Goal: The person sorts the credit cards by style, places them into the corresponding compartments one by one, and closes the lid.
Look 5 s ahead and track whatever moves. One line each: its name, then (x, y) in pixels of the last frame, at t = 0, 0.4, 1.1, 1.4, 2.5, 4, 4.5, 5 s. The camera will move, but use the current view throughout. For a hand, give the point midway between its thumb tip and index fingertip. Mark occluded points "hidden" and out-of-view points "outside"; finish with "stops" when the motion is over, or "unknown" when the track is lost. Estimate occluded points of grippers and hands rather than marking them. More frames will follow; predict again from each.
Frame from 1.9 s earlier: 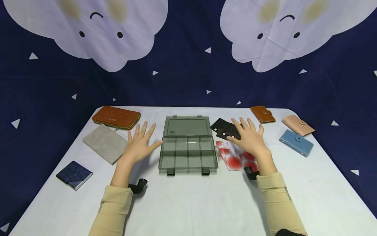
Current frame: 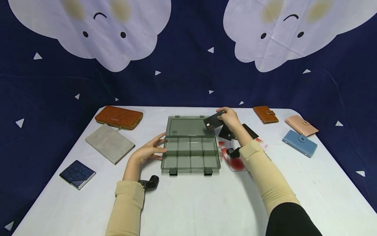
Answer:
black credit card: (214, 121) (198, 128) (178, 145) stops
black credit card: hidden (228, 131) (228, 131) (228, 131) (228, 131) (220, 124) (202, 143) (202, 147)
right hand: (219, 114) (201, 121) (185, 141) (182, 144) (219, 123) (223, 121) (205, 137) (207, 144)

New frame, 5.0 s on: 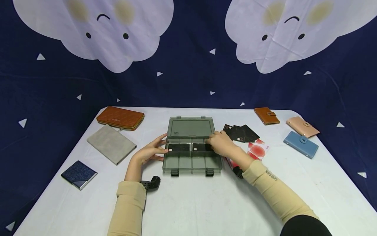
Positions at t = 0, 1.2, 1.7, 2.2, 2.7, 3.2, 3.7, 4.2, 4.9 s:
black credit card: (238, 133) (238, 131) (237, 127) (208, 131) (185, 142) (179, 145) stops
right hand: (209, 145) (238, 130) (237, 120) (213, 123) (192, 134) (187, 143) (188, 141) (218, 124) (232, 133)

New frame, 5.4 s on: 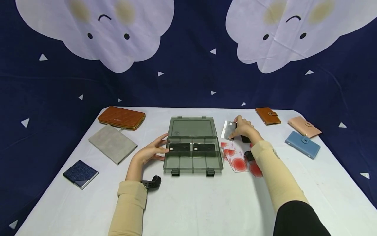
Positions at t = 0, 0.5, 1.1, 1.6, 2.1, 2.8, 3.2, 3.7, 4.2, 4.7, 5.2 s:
black credit card: (229, 130) (224, 120) (204, 140) (204, 146) stops
black credit card: (253, 134) (253, 134) (253, 134) (253, 134) (253, 134) (249, 132) (244, 133) (239, 131) (225, 125) (196, 133) (182, 144)
right hand: (232, 130) (230, 120) (208, 135) (205, 142) (207, 144) (249, 132) (247, 136) (244, 129) (230, 124) (204, 128) (191, 140)

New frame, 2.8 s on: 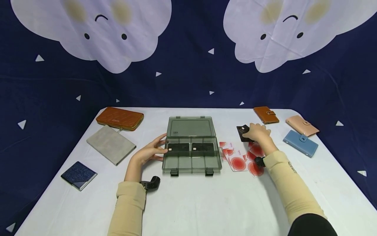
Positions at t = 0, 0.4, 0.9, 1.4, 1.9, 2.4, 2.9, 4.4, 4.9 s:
black credit card: (247, 132) (243, 133) (237, 130) (223, 124) (195, 132) (181, 144) (179, 146) stops
right hand: (247, 131) (246, 136) (242, 129) (228, 123) (203, 128) (189, 140) (188, 143) (246, 133) (243, 134)

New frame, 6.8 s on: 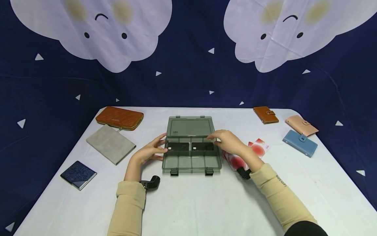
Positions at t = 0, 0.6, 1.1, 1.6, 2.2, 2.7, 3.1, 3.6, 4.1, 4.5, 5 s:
red and white card: (236, 161) (236, 160) (235, 149) (235, 139) (206, 141) (181, 158) (177, 162) stops
right hand: (212, 141) (237, 158) (237, 148) (239, 132) (212, 136) (187, 154) (186, 159) (187, 158) (221, 146) (231, 154) (232, 149)

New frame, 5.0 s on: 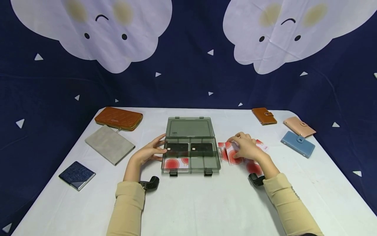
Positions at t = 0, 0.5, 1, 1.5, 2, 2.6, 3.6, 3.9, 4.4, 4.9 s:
red and white card: (233, 153) (236, 138) (205, 142) (182, 157) (176, 163) stops
red and white card: (223, 151) (223, 151) (223, 151) (223, 151) (223, 151) (223, 151) (228, 152) (235, 146) (228, 135) (204, 146)
right hand: (231, 150) (237, 135) (215, 137) (190, 152) (185, 161) (193, 154) (229, 149) (237, 139) (232, 129) (209, 141)

